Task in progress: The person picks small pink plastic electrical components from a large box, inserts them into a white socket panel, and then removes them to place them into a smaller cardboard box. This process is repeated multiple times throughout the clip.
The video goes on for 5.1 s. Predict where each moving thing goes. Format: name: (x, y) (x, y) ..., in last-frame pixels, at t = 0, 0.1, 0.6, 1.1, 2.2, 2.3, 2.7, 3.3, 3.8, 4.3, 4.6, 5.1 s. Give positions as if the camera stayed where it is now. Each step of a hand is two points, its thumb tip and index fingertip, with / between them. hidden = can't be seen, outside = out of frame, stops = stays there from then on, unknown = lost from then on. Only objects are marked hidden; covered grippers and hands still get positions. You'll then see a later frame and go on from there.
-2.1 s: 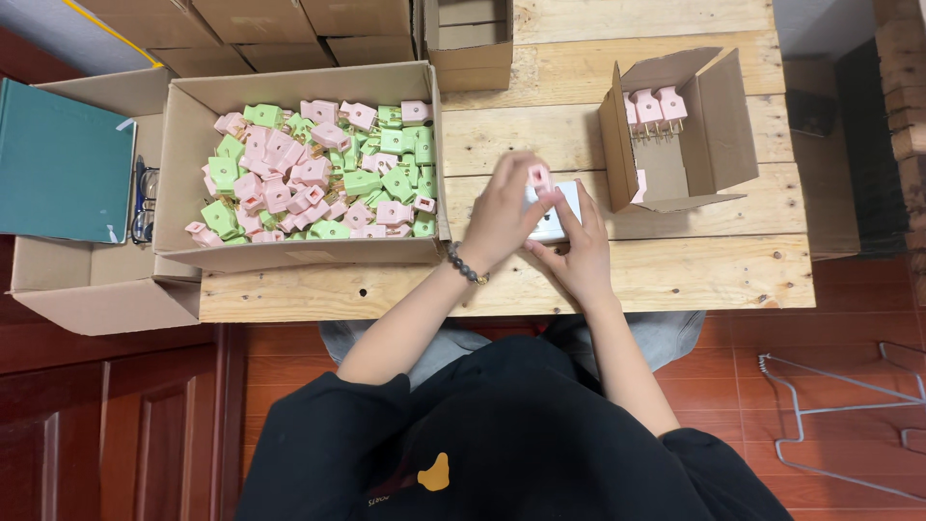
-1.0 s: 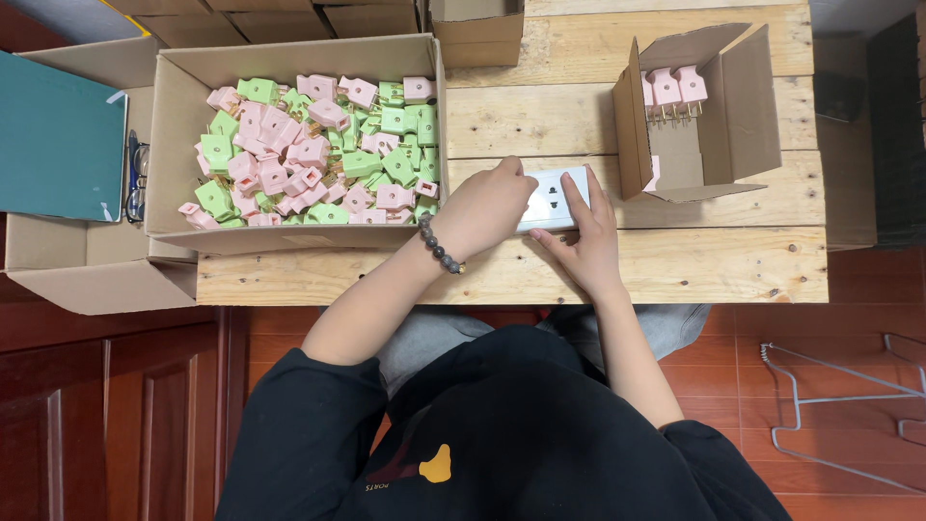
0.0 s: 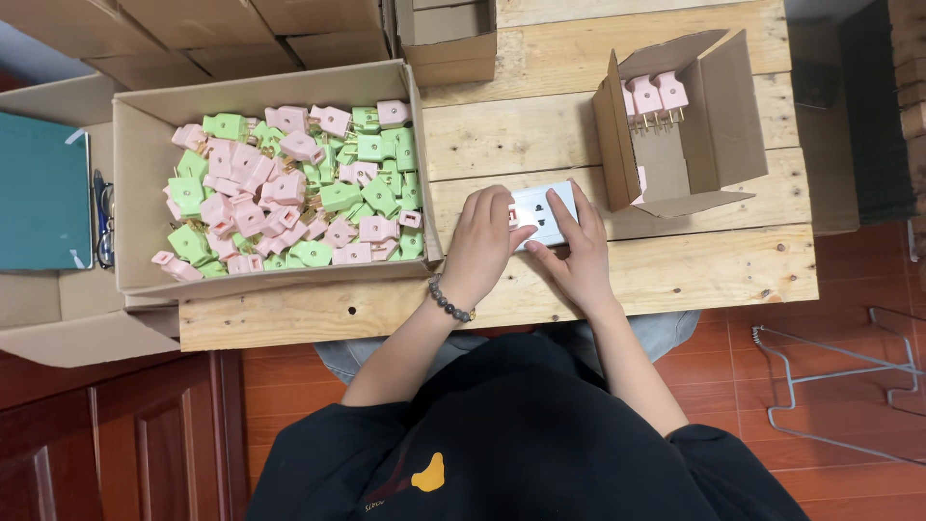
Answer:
pink plastic plug: (511, 217) (503, 212) (542, 255) (591, 321) (660, 180) (660, 180) (658, 184) (656, 186) (643, 186) stops
pink plastic plug: (359, 172) (359, 172) (359, 172) (359, 172) (359, 172) (359, 172) (359, 172) (359, 172) (359, 172) (362, 164) (365, 163) (327, 117)
left hand: (532, 229)/(509, 205) (532, 218)/(506, 204) (553, 275)/(549, 214) (564, 320)/(592, 292) (528, 308)/(549, 296) (527, 308)/(548, 296) (518, 306)/(536, 300) (474, 300)/(489, 291) (372, 185)/(376, 157) (337, 165)/(336, 168) (363, 171)/(345, 163) (341, 117)/(331, 76)
right hand: (525, 243)/(550, 193) (524, 242)/(548, 193) (558, 253)/(558, 226) (578, 303)/(562, 269) (663, 175)/(661, 161) (664, 176)/(663, 159) (660, 183)/(663, 153) (677, 174)/(653, 171) (685, 169)/(646, 148) (681, 168)/(667, 143) (674, 172)/(658, 152) (686, 158)/(673, 140)

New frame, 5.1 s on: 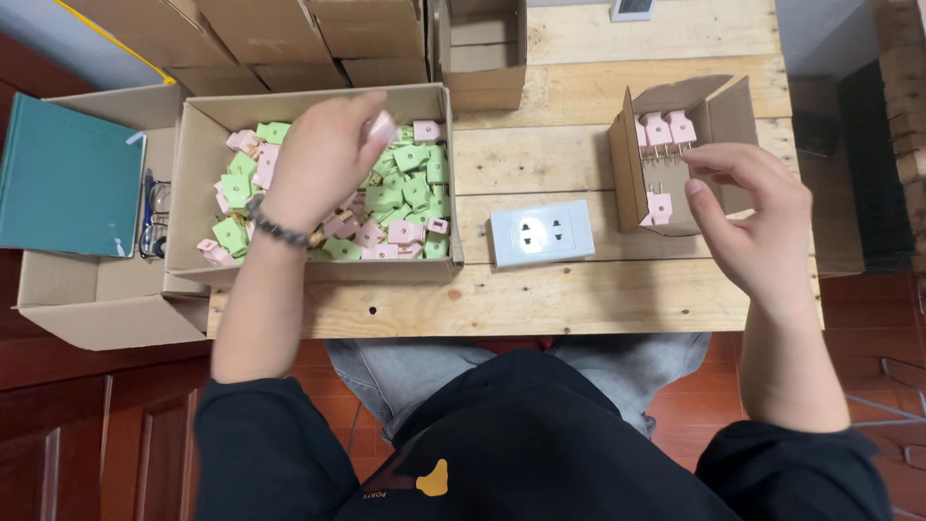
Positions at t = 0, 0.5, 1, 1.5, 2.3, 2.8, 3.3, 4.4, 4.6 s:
pink plastic plug: (380, 129) (581, 176) (595, 210) (610, 190) (602, 185) (597, 175) (589, 187) stops
left hand: (394, 129)/(388, 95) (579, 193)/(558, 167) (579, 235)/(608, 138) (574, 217)/(580, 161) (576, 204)/(573, 153) (569, 192)/(566, 139) (565, 200)/(560, 154) (566, 227)/(556, 172) (562, 225)/(557, 176)
right hand: (697, 179)/(686, 163) (562, 216)/(593, 148) (606, 213)/(597, 114) (602, 219)/(624, 169) (601, 220)/(620, 168) (603, 203)/(623, 151) (598, 212)/(619, 168) (604, 216)/(616, 186) (602, 219)/(613, 192)

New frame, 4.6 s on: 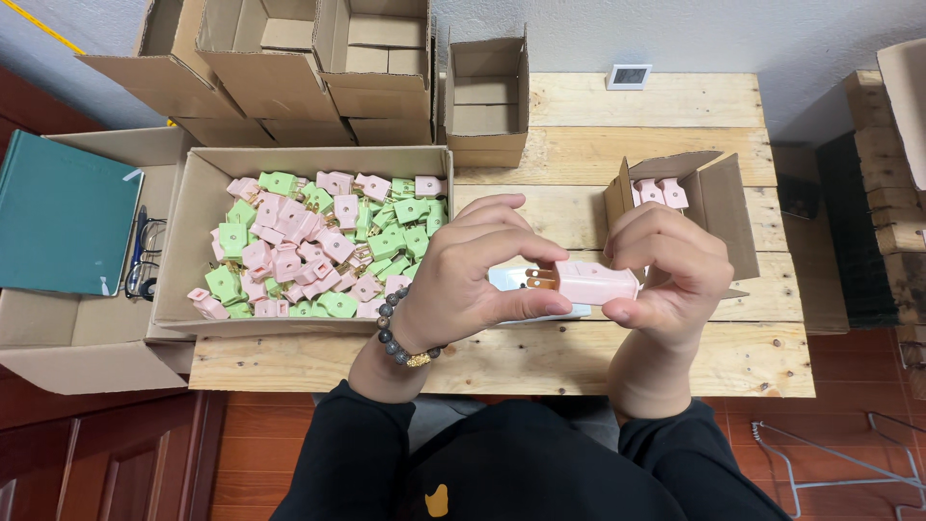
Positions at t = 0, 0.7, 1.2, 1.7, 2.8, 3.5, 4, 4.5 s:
pink plastic plug: (595, 282) (587, 296) (577, 282) (578, 281) (576, 279) (599, 283) (608, 271) (605, 277)
left hand: (568, 313)/(562, 261) (604, 320)/(591, 271) (587, 300)/(576, 247) (586, 303)/(580, 248) (586, 332)/(570, 253) (583, 315)/(570, 261) (574, 279)/(582, 260) (582, 297)/(580, 264)
right hand: (609, 308)/(617, 273) (582, 285)/(563, 243) (583, 278)/(592, 233) (599, 304)/(620, 252) (596, 320)/(607, 249) (628, 319)/(624, 254) (610, 286)/(648, 264) (613, 298)/(644, 257)

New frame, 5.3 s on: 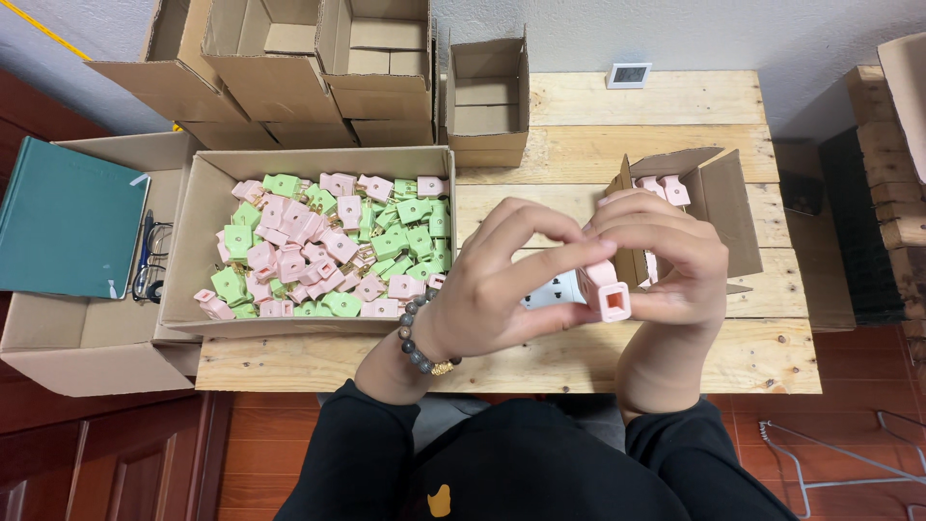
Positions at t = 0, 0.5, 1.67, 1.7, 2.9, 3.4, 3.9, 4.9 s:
pink plastic plug: (603, 289) (575, 281) (601, 281) (601, 283) (601, 269) (595, 268) (598, 262) (591, 264)
left hand: (602, 311)/(607, 246) (580, 276)/(584, 264) (588, 299)/(589, 243) (588, 303)/(588, 244) (579, 283)/(582, 231) (574, 287)/(579, 246) (577, 281)/(583, 231) (580, 294)/(574, 235)
right hand: (595, 290)/(594, 245) (576, 328)/(606, 287) (642, 292)/(628, 297) (645, 290)/(628, 296) (642, 278)/(636, 257) (643, 266)/(631, 283) (638, 266)/(632, 292) (644, 261)/(598, 274)

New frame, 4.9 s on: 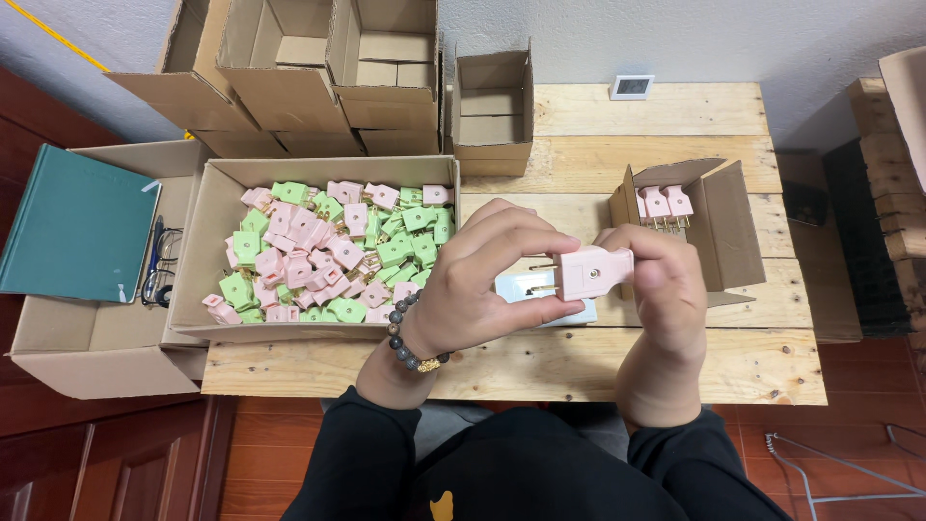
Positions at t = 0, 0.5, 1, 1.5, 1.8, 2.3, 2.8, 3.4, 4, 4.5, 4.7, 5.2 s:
pink plastic plug: (593, 272) (580, 290) (556, 280) (569, 302) (571, 298) (574, 291) (577, 285) (546, 300) hidden hidden hidden (614, 349)
left hand: (582, 301)/(577, 243) (595, 315)/(589, 260) (577, 310)/(566, 228) (564, 316)/(571, 278) (562, 307)/(558, 285) (575, 287)/(576, 276) (598, 303)/(572, 274) (526, 295)/(542, 294) (537, 299)/(536, 293) (537, 306)/(529, 282) (557, 311)/(545, 288) (613, 366)/(627, 330)
right hand: (645, 270)/(600, 282) (593, 259)/(554, 279) (579, 328)/(573, 308) (543, 317)/(579, 261) (545, 318)/(573, 266) (547, 317)/(580, 263) (545, 324)/(572, 265) (544, 324)/(572, 268) (543, 320)/(570, 266) (543, 321)/(560, 275) (542, 322)/(559, 276) (606, 353)/(606, 315)

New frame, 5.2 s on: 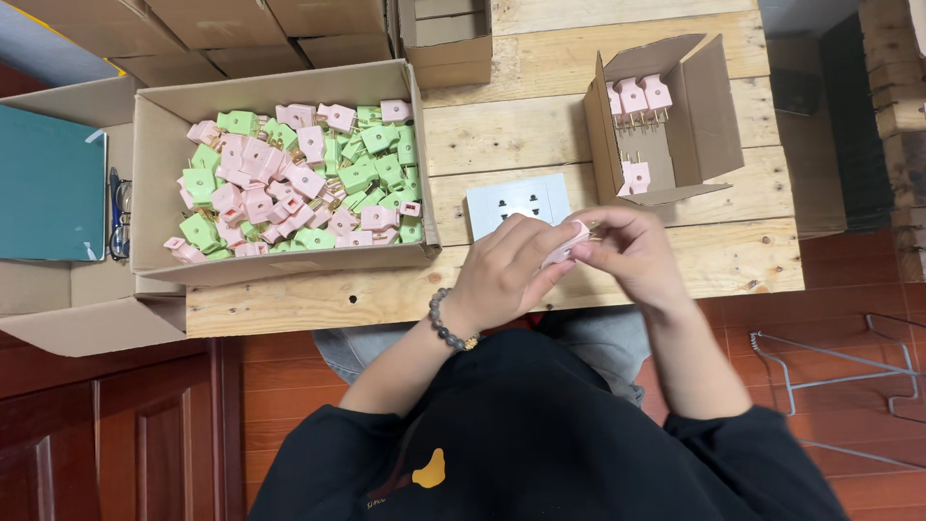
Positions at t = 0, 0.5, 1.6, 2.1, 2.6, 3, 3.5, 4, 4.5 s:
pink plastic plug: (567, 242) (661, 157) (627, 168) (627, 168) (627, 168) (627, 168) (627, 168) hidden hidden
pink plastic plug: (395, 110) (395, 110) (395, 110) (398, 104) (358, 85) (551, 159) (553, 174) (532, 173) (545, 169)
left hand: (571, 261)/(581, 222) (550, 255)/(552, 217) (344, 148)/(352, 134) (396, 121)/(385, 108) (361, 95)/(364, 75) (527, 188)/(520, 154) (533, 217)/(519, 150) (514, 155)/(522, 134) (523, 214)/(516, 151)
right hand: (568, 253)/(568, 217) (662, 155)/(667, 141) (598, 175)/(605, 125) (543, 206)/(539, 174) (594, 179)/(597, 141) (558, 206)/(594, 101) (578, 220)/(580, 140) (549, 204)/(553, 164) (565, 201)/(571, 143)

